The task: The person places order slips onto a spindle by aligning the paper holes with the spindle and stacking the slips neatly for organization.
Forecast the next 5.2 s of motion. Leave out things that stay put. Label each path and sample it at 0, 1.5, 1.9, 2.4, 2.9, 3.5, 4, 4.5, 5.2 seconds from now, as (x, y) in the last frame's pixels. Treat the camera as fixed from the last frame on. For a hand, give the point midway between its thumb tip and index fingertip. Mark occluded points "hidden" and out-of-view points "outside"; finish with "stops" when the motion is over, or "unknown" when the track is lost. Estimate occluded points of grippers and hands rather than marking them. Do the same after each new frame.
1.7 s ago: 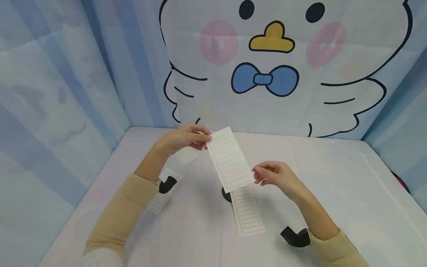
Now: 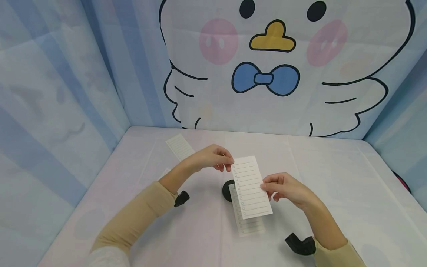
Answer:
white lined order slip: (252, 187) (251, 186) (249, 192) (250, 200) (248, 205) (247, 208) stops
left hand: (234, 163) (236, 162) (234, 170) (233, 179) (233, 184) (232, 186) (232, 187) (232, 186) (203, 151)
right hand: (261, 188) (260, 188) (258, 193) (259, 201) (258, 206) (258, 209) stops

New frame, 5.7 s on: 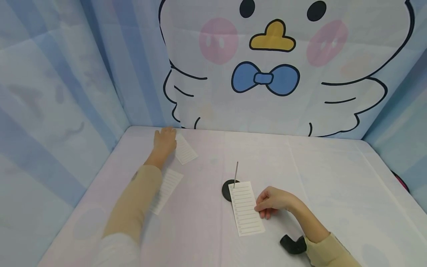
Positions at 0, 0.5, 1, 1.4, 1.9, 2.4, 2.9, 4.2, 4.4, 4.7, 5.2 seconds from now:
white lined order slip: (185, 150) (185, 150) (185, 150) (186, 149) (187, 148) (185, 147) (186, 145) (207, 140) (214, 138) (231, 143) (247, 161)
left hand: (177, 135) (171, 138) (174, 140) (175, 141) (175, 140) (173, 136) (176, 130) (183, 128) (190, 127) (204, 132) (224, 145)

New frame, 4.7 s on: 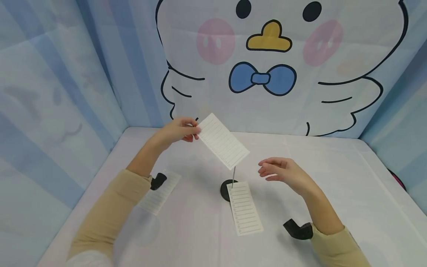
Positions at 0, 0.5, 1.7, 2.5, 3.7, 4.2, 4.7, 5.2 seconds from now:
white lined order slip: (223, 141) (241, 160) (251, 177) (250, 181) (249, 184) (249, 185) (249, 185) (247, 192)
left hand: (202, 132) (222, 145) (235, 156) (236, 158) (236, 160) (237, 161) (238, 162) (234, 168)
right hand: (261, 166) (258, 161) (259, 179) (260, 183) (257, 187) (255, 187) (255, 188) (255, 194)

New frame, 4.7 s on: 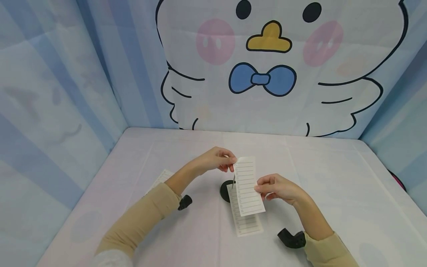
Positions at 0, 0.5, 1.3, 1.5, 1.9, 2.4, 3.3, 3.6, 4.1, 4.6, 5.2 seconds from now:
white lined order slip: (249, 186) (247, 193) (245, 205) (246, 206) stops
white lined order slip: (161, 178) (161, 178) (161, 178) (161, 178) (161, 178) (161, 178) (161, 178) (161, 178) (161, 178) (161, 178) (157, 195)
left hand: (238, 163) (234, 169) (231, 183) (231, 185) (230, 186) (230, 186) (213, 168) (188, 164) (172, 175) (170, 178) (170, 179)
right hand: (255, 189) (255, 195) (257, 208) stops

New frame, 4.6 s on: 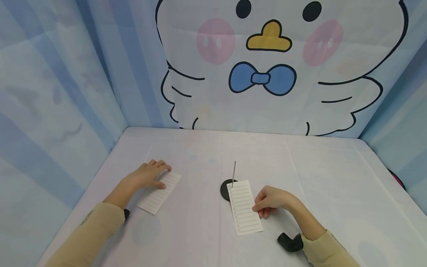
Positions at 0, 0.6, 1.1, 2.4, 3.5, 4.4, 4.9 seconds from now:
white lined order slip: (159, 194) (158, 194) (158, 193) (164, 188) (192, 166) (231, 162) (244, 172)
left hand: (171, 178) (170, 179) (170, 179) (168, 168) (181, 151) (214, 147) (226, 154)

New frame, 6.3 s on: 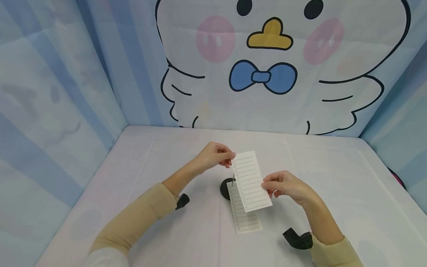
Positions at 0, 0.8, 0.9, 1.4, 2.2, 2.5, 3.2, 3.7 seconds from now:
white lined order slip: (251, 181) (250, 182) (250, 182) (249, 182) (247, 183) (246, 195) (244, 204) (244, 205)
left hand: (236, 157) (237, 158) (237, 158) (237, 159) (237, 161) (233, 172) (231, 181) (230, 182)
right hand: (262, 187) (261, 187) (261, 188) (259, 189) (256, 190) (257, 200) (257, 209) (257, 210)

